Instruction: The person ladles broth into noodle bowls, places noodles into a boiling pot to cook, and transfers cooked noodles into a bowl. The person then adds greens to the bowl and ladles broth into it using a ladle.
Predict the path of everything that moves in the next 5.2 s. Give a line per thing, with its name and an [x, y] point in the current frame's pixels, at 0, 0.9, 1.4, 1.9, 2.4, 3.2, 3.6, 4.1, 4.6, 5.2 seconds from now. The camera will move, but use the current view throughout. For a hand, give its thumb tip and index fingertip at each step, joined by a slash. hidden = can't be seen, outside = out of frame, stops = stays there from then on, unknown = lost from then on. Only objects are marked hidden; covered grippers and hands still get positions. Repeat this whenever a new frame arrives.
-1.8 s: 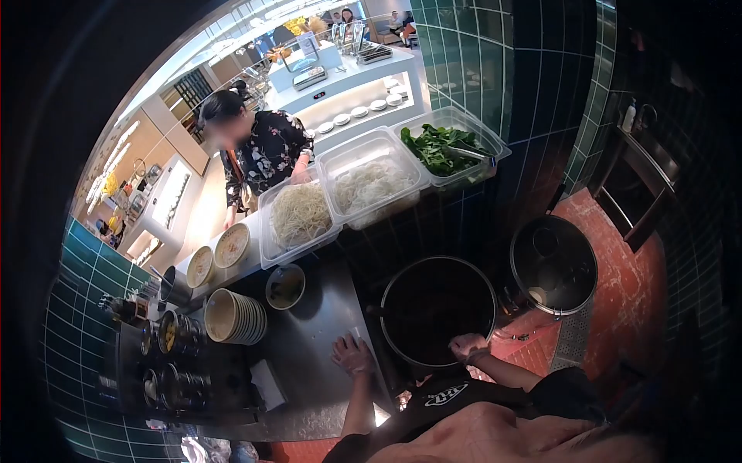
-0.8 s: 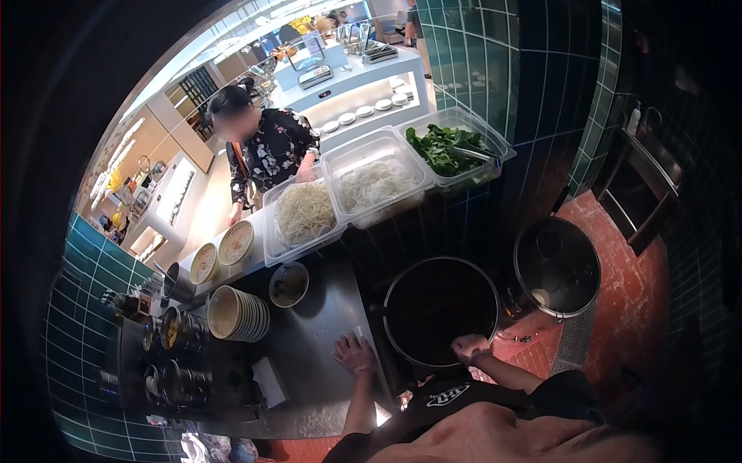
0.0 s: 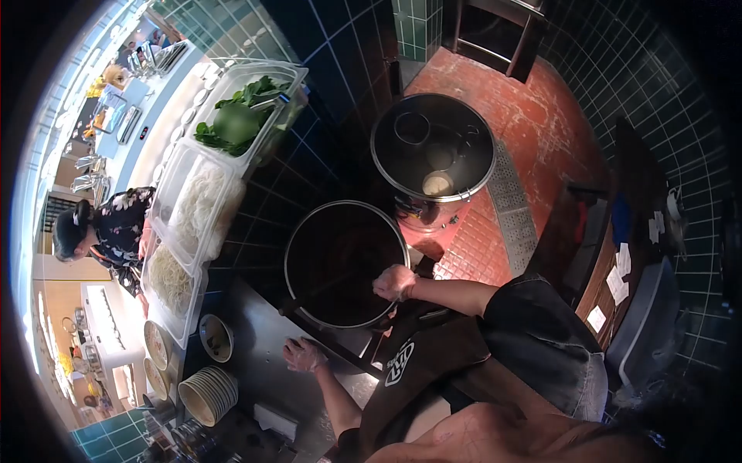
left hand: [301, 338]/[287, 340] [319, 329]/[298, 333] [319, 334]/[295, 335] [323, 338]/[299, 335] [320, 336]/[298, 335] stops
right hand: [377, 291]/[383, 289] [471, 142]/[464, 135] [472, 150]/[467, 145] [485, 142]/[485, 135] stops

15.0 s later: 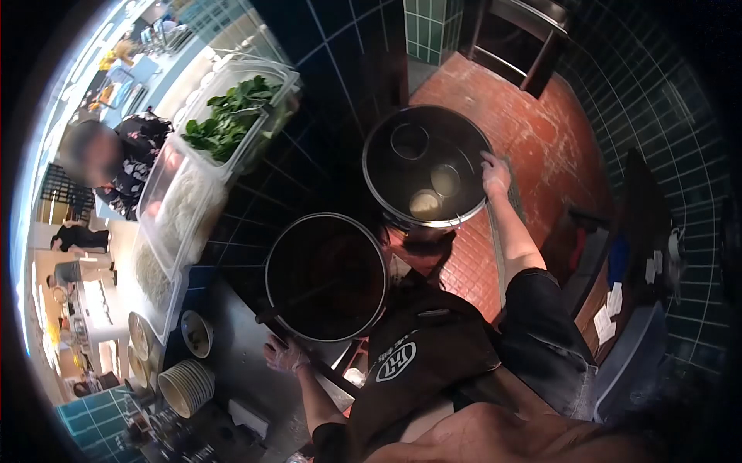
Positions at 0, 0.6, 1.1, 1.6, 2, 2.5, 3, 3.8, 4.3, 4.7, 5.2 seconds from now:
cream noodle bowl: [174, 395] [174, 395] [174, 395] [174, 395] [174, 395] [174, 395] [174, 395] [175, 401] [312, 271] [338, 239] [343, 254]
metal noodle strainer basket: [445, 181] [445, 181] [439, 175] [441, 169] [453, 167] [464, 178] [460, 186] [470, 195] [377, 153] [320, 189] [313, 177]
left hand: [290, 339]/[270, 336] [290, 339]/[269, 336] [289, 338]/[269, 336] [289, 339]/[268, 336] [290, 339]/[269, 337] [247, 357]/[240, 356] [194, 410]/[197, 417] [186, 425]/[182, 414] [278, 293]/[287, 276] [288, 254]/[304, 236] [307, 269]/[318, 254]
right hand: [486, 162]/[486, 154] [475, 183]/[475, 179] [464, 179]/[463, 177] [470, 173]/[469, 171] [500, 170]/[500, 167] [520, 225]/[517, 220] [495, 250]/[494, 249] [479, 251]/[482, 257] [439, 284]/[436, 264] [406, 253]/[410, 220] [402, 265]/[397, 244]

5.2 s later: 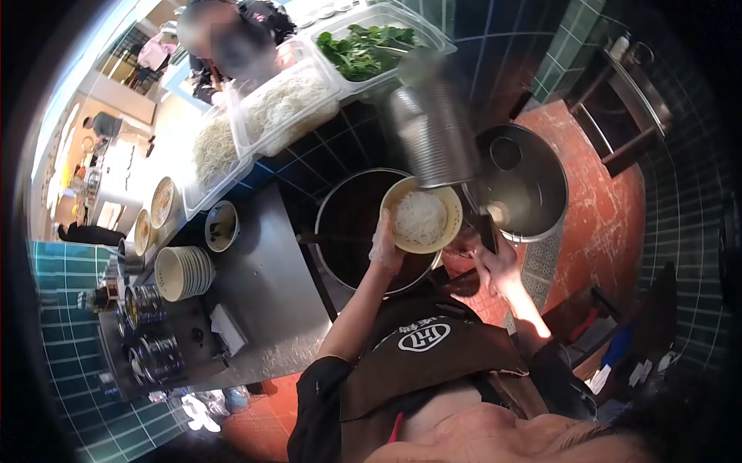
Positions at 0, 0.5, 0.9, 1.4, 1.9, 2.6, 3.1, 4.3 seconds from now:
cream noodle bowl: [421, 215] [313, 246] [270, 271] [274, 274] [274, 271] [303, 294] [325, 274] [354, 239]
metal noodle strainer basket: [432, 137] [539, 201] [527, 216] stops
long metal ladle with wooden handle: [342, 240] [342, 240] [342, 240] [342, 240] [340, 245] [393, 254] [419, 250] [414, 229]
left hand: [387, 211]/[398, 204] [282, 265]/[291, 250] [248, 289]/[256, 277] [250, 289]/[257, 278] [253, 288]/[264, 279] [280, 313]/[289, 297] [298, 290]/[311, 277] [322, 251]/[333, 242]
right hand: [481, 246]/[482, 228] [544, 231]/[539, 239] [542, 229]/[547, 226] [364, 224]/[361, 239] [349, 240]/[347, 240] [392, 260]/[393, 261] [440, 289]/[432, 271] [453, 308]/[452, 264]

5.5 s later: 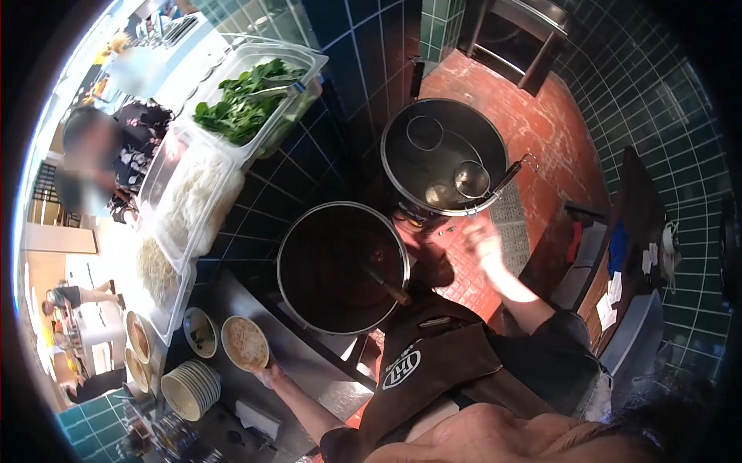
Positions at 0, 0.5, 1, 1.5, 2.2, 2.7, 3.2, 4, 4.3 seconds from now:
cream noodle bowl: [181, 396] [181, 396] [181, 396] [181, 396] [184, 395] [191, 398] [358, 267] [421, 207] [422, 213]
metal noodle strainer basket: [471, 179] [476, 156] [469, 146] stops
metal noodle strainer basket: [439, 194] [439, 194] [439, 194] hidden hidden [465, 168] [465, 186] [386, 135] [392, 127]
left hand: [241, 366]/[242, 351] [251, 364]/[255, 350] [262, 361]/[261, 349] [249, 406]/[249, 401] [192, 409]/[189, 410] [196, 406]/[193, 395] [329, 289]/[338, 271] [384, 202]/[400, 191] [390, 215]/[403, 207]
right hand: [467, 235]/[471, 225] [506, 134]/[507, 128] [466, 167]/[469, 170] [382, 187]/[389, 184] [392, 163]/[401, 159] [505, 210]/[512, 213] [493, 254]/[486, 243] [480, 226]/[480, 209] [476, 232]/[472, 209]

